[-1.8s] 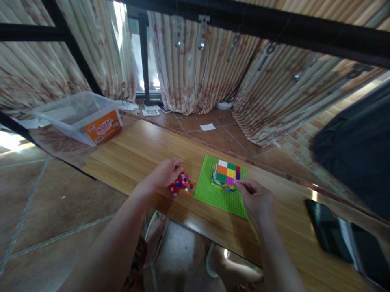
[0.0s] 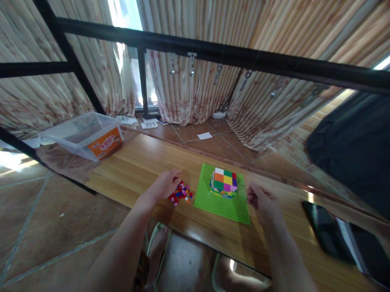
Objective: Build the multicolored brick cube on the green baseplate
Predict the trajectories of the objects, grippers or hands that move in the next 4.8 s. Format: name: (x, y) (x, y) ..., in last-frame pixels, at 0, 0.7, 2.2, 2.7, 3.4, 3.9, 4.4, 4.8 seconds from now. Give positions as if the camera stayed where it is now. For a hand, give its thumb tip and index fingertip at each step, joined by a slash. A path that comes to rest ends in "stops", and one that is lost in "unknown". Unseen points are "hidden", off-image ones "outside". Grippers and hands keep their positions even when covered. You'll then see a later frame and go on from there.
small pink brick: hidden hidden (181, 202) (189, 195) (235, 189) stops
right hand: (248, 182)/(249, 191) (185, 202)/(180, 202) (183, 203)/(180, 202) (192, 194)/(191, 195) (235, 191)/(235, 189) (237, 190)/(236, 189) (234, 188)/(235, 191) (238, 187)/(239, 189)

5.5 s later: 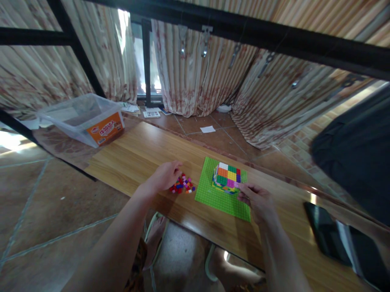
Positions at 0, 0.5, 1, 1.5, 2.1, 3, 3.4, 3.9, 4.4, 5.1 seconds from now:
small pink brick: hidden hidden hidden (194, 183) (236, 184) stops
left hand: (179, 171)/(182, 166) (177, 170)/(182, 167) (176, 171)/(181, 168) (176, 171)/(181, 167) (177, 171)/(180, 167) (177, 171)/(180, 166) (177, 171)/(180, 167) (175, 170)/(181, 168) (176, 173)/(184, 170) (180, 181)/(188, 172)
right hand: (238, 184)/(240, 187) (206, 190)/(203, 191) (175, 193)/(171, 192) (198, 184)/(194, 183) (239, 186)/(238, 185) (237, 187)/(234, 190) (236, 188)/(235, 189) (221, 185)/(218, 183) (188, 182)/(186, 180) (187, 179)/(189, 183)

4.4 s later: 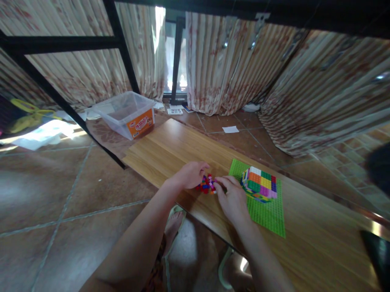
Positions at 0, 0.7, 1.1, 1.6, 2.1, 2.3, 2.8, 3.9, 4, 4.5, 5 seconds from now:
small pink brick: hidden hidden hidden hidden (276, 188) (283, 196) (277, 195) (278, 194) (275, 193) stops
left hand: (204, 171)/(210, 170) (207, 180)/(215, 172) (209, 179)/(217, 173) (208, 177)/(216, 175) (210, 170)/(216, 169) (212, 170)/(217, 167) (219, 171)/(222, 169) (218, 175)/(220, 171) stops
right hand: (216, 182)/(213, 180) (214, 179)/(214, 183) (214, 180)/(215, 183) (214, 180)/(212, 182) (278, 189)/(276, 187) (288, 198)/(285, 198) (280, 201)/(276, 202) (285, 201)/(276, 197) (281, 200)/(272, 195) (277, 198)/(273, 198) (278, 199)/(271, 198)

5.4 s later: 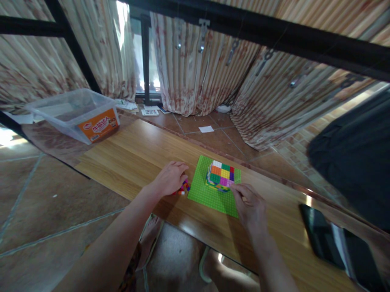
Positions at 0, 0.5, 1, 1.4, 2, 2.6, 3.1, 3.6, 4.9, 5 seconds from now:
small pink brick: hidden hidden hidden hidden hidden (238, 183) (232, 184) stops
left hand: (186, 176)/(189, 170) (186, 177)/(189, 171) (183, 173)/(188, 171) (177, 172)/(183, 172) (175, 173)/(180, 178) (178, 172)/(182, 175) (180, 171)/(183, 174) (179, 172)/(183, 174) (183, 177)/(184, 174) (185, 185)/(186, 173)
right hand: (234, 189)/(229, 189) (233, 188)/(228, 187) (235, 188)/(232, 185) (194, 193)/(188, 191) (183, 178)/(180, 180) (237, 184)/(239, 181) (234, 187)/(232, 183) (232, 187)/(237, 176) (238, 178)/(233, 180) (244, 177)/(238, 180)

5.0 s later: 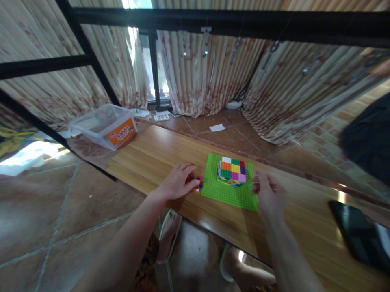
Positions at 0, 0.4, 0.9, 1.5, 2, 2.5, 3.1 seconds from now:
green baseplate with multicolored brick cube: (230, 181) (230, 181) (230, 181) (227, 180) (229, 188) (229, 199) (234, 204)
pile of small loose bricks: (196, 183) (187, 171) (179, 157) (177, 158) (172, 162) stops
left hand: (200, 182)/(199, 171) (208, 186)/(209, 179) (182, 157)/(183, 158) (175, 153)/(176, 148) (211, 199)/(210, 186) (211, 210)/(212, 196) (213, 201)/(210, 187)
right hand: (259, 172)/(253, 176) (257, 174)/(253, 174) (254, 180)/(251, 177) (255, 188)/(255, 181) (253, 205)/(254, 194) (243, 196)/(251, 178) (257, 207)/(261, 187)

